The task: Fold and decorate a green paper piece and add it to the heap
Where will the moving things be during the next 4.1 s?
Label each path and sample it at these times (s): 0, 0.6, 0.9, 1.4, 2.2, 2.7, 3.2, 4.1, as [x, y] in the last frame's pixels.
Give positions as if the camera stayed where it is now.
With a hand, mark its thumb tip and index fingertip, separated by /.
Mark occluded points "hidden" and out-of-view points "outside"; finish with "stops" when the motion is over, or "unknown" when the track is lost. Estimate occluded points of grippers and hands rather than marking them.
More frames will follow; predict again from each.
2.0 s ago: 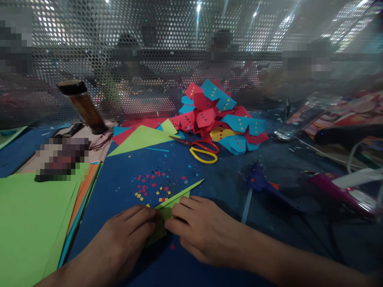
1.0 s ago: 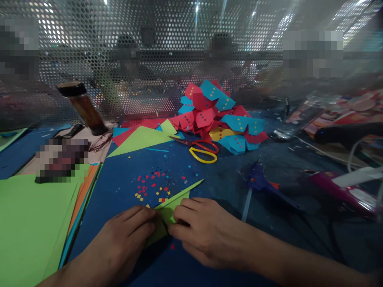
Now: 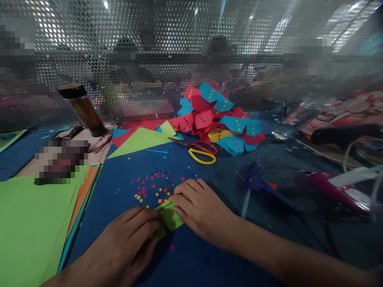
folded green paper butterfly: [166, 216] [166, 218] [165, 220] [166, 228] [164, 216] [165, 215] [165, 214] [163, 211]
left hand: [154, 234]/[165, 231] [157, 238]/[166, 235] [155, 235]/[163, 236] [154, 240]/[163, 241] [150, 225]/[158, 228] [150, 224]/[160, 223] [156, 221]/[159, 227] [153, 217]/[156, 225]
right hand: [175, 209]/[171, 204] [173, 206]/[175, 204] [174, 208]/[177, 209] [173, 210]/[176, 216] [177, 211]/[174, 205] [178, 212]/[171, 205] [179, 215]/[170, 207] [170, 211]/[169, 214]

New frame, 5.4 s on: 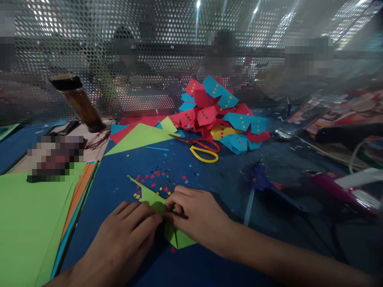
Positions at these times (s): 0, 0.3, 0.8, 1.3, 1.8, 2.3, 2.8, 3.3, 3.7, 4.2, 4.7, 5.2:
left hand: [154, 223]/[163, 223] [155, 226]/[162, 226] [154, 226]/[160, 228] [152, 227]/[156, 232] [151, 231]/[158, 234] [151, 234]/[158, 235] [146, 244]/[153, 241] [149, 238]/[159, 234] [151, 239]/[158, 240] [153, 243]/[158, 239] [151, 245]/[160, 237] [162, 251]/[164, 237]

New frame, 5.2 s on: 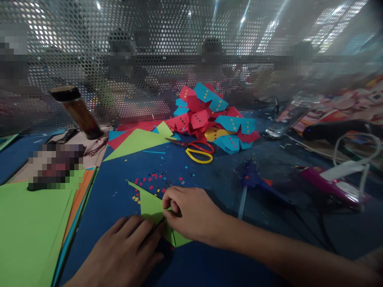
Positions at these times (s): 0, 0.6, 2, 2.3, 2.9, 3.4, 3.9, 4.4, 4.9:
folded green paper butterfly: [160, 214] [161, 214] [166, 220] [167, 208] [160, 211] [156, 223] [157, 231] [156, 235] [162, 232]
left hand: [161, 249]/[163, 236] [159, 254]/[163, 234] [155, 237]/[158, 232] [141, 225]/[144, 223] [133, 206]/[131, 207] [134, 205]/[132, 213] [133, 208]/[129, 217] [138, 204]/[135, 218] [162, 231]/[167, 219]
right hand: [170, 212]/[167, 209] [166, 217]/[165, 209] [171, 207]/[172, 205] [176, 195]/[175, 194] [167, 202]/[169, 201] [158, 218]/[158, 212] [159, 217]/[162, 219] [155, 225]/[165, 228] [159, 211]/[168, 215]

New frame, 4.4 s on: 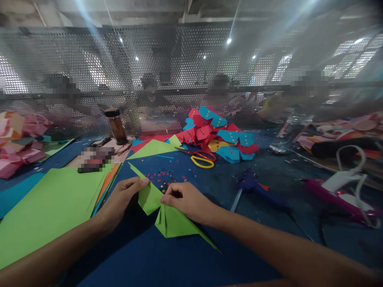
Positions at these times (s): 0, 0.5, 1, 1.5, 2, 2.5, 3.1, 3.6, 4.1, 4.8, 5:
folded green paper butterfly: [160, 206] [165, 200] [162, 204] [163, 204] [162, 204] [162, 203] [165, 194] [164, 195] [150, 178] stops
left hand: [150, 180]/[147, 192] [165, 195]/[169, 195] [167, 200]/[166, 206] [165, 197]/[167, 203] [164, 194]/[161, 206] unknown
right hand: [160, 198]/[167, 204] [164, 183]/[170, 192] [158, 192]/[166, 197] [157, 193]/[167, 197] [157, 193]/[167, 197] [159, 191]/[168, 196] [165, 182]/[171, 189] [164, 184]/[171, 190] [169, 194]/[164, 193] [167, 199]/[165, 196] [166, 198]/[165, 196]

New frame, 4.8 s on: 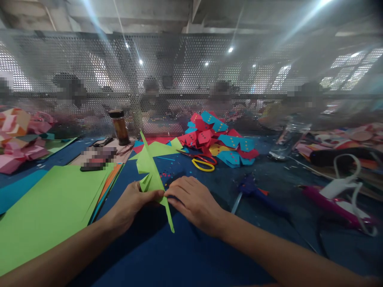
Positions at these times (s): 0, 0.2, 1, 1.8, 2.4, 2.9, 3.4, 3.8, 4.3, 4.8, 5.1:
folded green paper butterfly: [152, 178] [152, 177] [153, 175] [155, 175] [156, 174] [161, 179] stops
left hand: [166, 191]/[163, 192] [167, 193]/[163, 193] [168, 193]/[168, 193] [167, 190]/[169, 193] [171, 191]/[167, 195] [174, 202]/[169, 201] [175, 206]/[170, 205] [174, 208]/[169, 208] [175, 206]/[171, 209] [176, 204]/[171, 212] [175, 206]/[172, 208]
right hand: [169, 199]/[167, 197] [169, 198]/[167, 196] [168, 196]/[169, 196] [168, 196]/[171, 196] [167, 194]/[170, 194] [168, 190]/[171, 192] [169, 187]/[172, 190] [169, 190]/[171, 192] [169, 189]/[172, 191] [169, 189]/[172, 192] [170, 186]/[173, 189]

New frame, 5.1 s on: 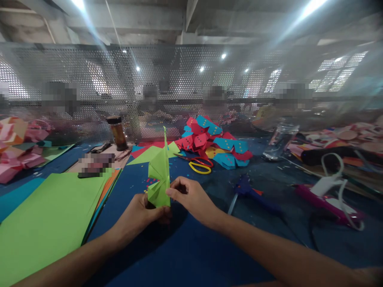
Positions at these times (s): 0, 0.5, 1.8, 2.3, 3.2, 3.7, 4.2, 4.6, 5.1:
folded green paper butterfly: [160, 183] [161, 182] [163, 178] [164, 178] [167, 175] [167, 176] [169, 176] [169, 179] [167, 184]
left hand: [172, 208]/[169, 211] [173, 208]/[167, 210] [173, 207]/[169, 208] [172, 205]/[167, 206] [170, 197]/[169, 202] [170, 197]/[167, 205] [171, 199]/[168, 204] [171, 203]/[165, 207] [172, 204]/[167, 204]
right hand: [167, 189]/[170, 192] [167, 190]/[170, 192] [168, 186]/[172, 190] [167, 189]/[170, 192] [167, 191]/[169, 193] [167, 187]/[170, 193] [170, 183]/[174, 191] stops

